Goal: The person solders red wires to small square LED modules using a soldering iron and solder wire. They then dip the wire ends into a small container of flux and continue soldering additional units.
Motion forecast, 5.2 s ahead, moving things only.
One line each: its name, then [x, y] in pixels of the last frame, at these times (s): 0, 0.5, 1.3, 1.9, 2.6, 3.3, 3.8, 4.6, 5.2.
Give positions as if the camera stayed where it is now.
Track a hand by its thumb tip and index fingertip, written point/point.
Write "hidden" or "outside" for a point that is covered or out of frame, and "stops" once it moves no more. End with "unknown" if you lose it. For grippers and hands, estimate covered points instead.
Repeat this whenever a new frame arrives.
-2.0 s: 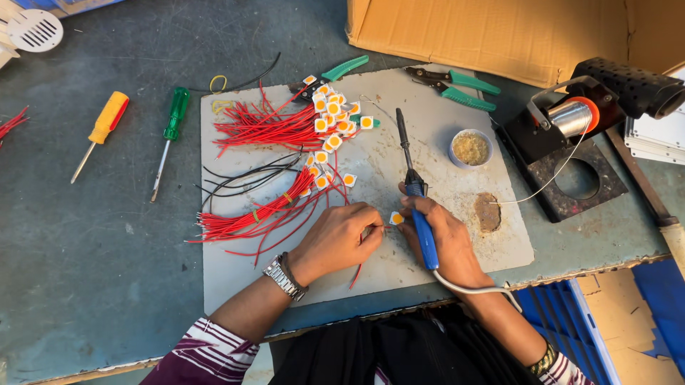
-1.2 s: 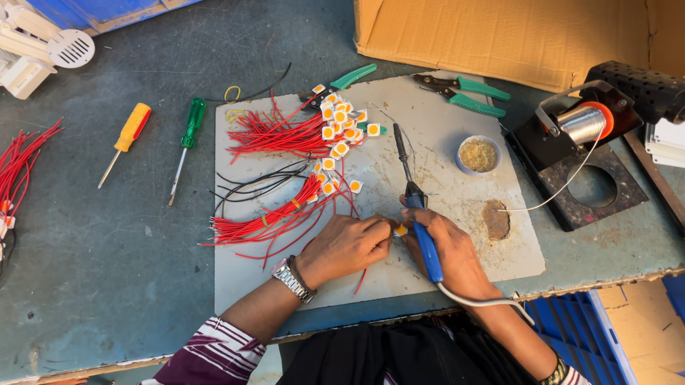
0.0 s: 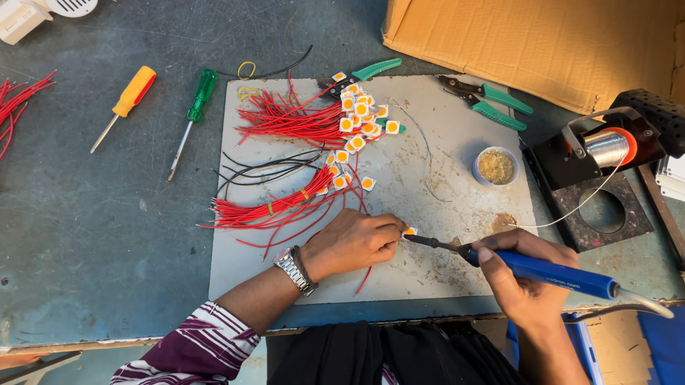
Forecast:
square LED module with red wire: [409, 232] [408, 233] [407, 235] [408, 236] [408, 234] [404, 245] [349, 174] hidden hidden
left hand: [390, 241]/[389, 239] [389, 244]/[390, 240] [389, 245]/[391, 240] [389, 245]/[392, 242] [391, 246]/[389, 242] [387, 252]/[388, 250] [333, 194]/[330, 193] [324, 182]/[315, 183] [321, 187]/[308, 189]
right hand: [486, 250]/[484, 247] [470, 250]/[470, 247] [475, 251]/[473, 246] [479, 252]/[477, 250] [470, 245]/[469, 244] outside outside [609, 181]/[605, 176] [487, 230]/[481, 214]

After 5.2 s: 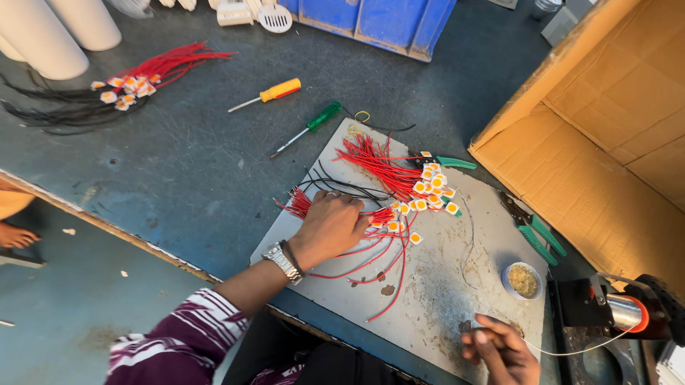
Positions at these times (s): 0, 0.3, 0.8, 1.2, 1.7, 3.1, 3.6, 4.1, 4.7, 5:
banded bundle of red wires: [304, 206] [304, 206] [304, 206] [304, 164] [275, 109] [93, 141] stops
small bunch of red-wired LED modules: [397, 224] [397, 224] [397, 224] [397, 224] [397, 224] [397, 224] [397, 224] [216, 203] [194, 211] [190, 204]
left hand: [368, 220]/[357, 217] [346, 205]/[346, 200] [307, 179]/[300, 174] [289, 165]/[290, 155] [275, 107]/[279, 104] [220, 199]/[222, 195] [158, 168]/[160, 168] [149, 221]/[136, 197] [108, 206]/[107, 206] [102, 188]/[106, 187]
right hand: [479, 335]/[479, 318] [434, 267]/[434, 257] [372, 178]/[376, 170] [448, 250]/[454, 247] [377, 243]/[382, 238] [278, 214]/[271, 199] [251, 206]/[244, 196] [166, 230]/[171, 198] [164, 214]/[170, 186] [166, 197]/[171, 175]

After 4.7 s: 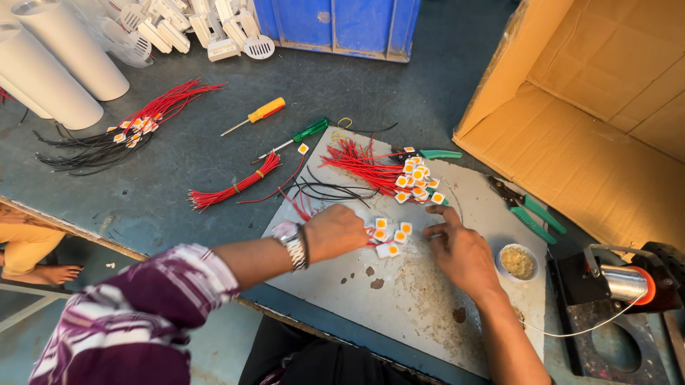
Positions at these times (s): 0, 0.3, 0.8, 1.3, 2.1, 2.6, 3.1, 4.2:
square LED module with red wire: [303, 149] [303, 149] [303, 149] [303, 149] [303, 149] [303, 149] [316, 140] hidden
small bunch of red-wired LED modules: [383, 237] [368, 226] [367, 190] [392, 186] [383, 107] [420, 129] hidden hidden
left hand: [352, 241]/[348, 241] [339, 224]/[340, 222] [366, 212]/[344, 212] [381, 217]/[358, 211] [362, 124]/[341, 146] [424, 128]/[417, 116] [305, 134]/[298, 134] [389, 120]/[388, 112]
right hand: [438, 241]/[433, 212] [423, 225]/[418, 202] [438, 199]/[435, 185] [442, 195]/[439, 184] [438, 199]/[434, 188] [467, 176]/[466, 166] [450, 183]/[447, 170] [454, 181]/[451, 173]

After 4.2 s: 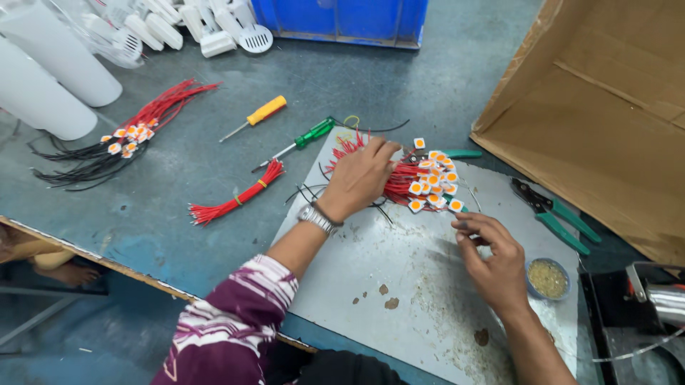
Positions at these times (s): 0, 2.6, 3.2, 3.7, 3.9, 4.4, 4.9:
bunch of black wires: [372, 204] hidden [419, 229] [418, 241] [385, 214] [416, 247] [414, 238]
left hand: [388, 165]/[387, 155] [452, 206]/[461, 208] [437, 239]/[446, 243] [426, 233]/[435, 243] [407, 206]/[408, 217] [437, 249]/[429, 254] [437, 252]/[436, 253]

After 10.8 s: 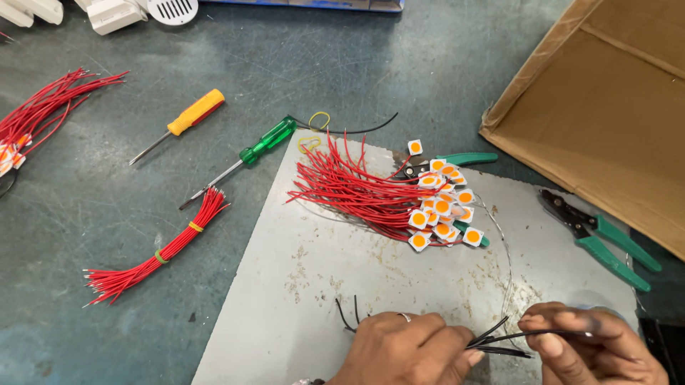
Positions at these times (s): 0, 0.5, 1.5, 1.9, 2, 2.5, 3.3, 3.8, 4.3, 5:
bunch of black wires: [469, 344] [469, 350] [463, 356] [457, 365] [458, 363] [452, 356] [455, 336] [464, 331] [455, 329] [459, 341]
left hand: [474, 358]/[458, 338] [477, 371]/[464, 353] [472, 375]/[466, 359] outside/[477, 365] [472, 383]/[472, 363] outside/[466, 368] [457, 355]/[458, 340] [469, 358]/[469, 343] [462, 360]/[465, 342] [461, 373]/[461, 355]
right hand: [551, 335]/[564, 320] [553, 340]/[576, 317] [492, 341]/[503, 323] [481, 347]/[497, 338] [488, 352]/[504, 319] [474, 344]/[474, 296] [469, 343]/[480, 310] [498, 315]/[497, 315] [470, 323]/[447, 292] [484, 331]/[452, 306]

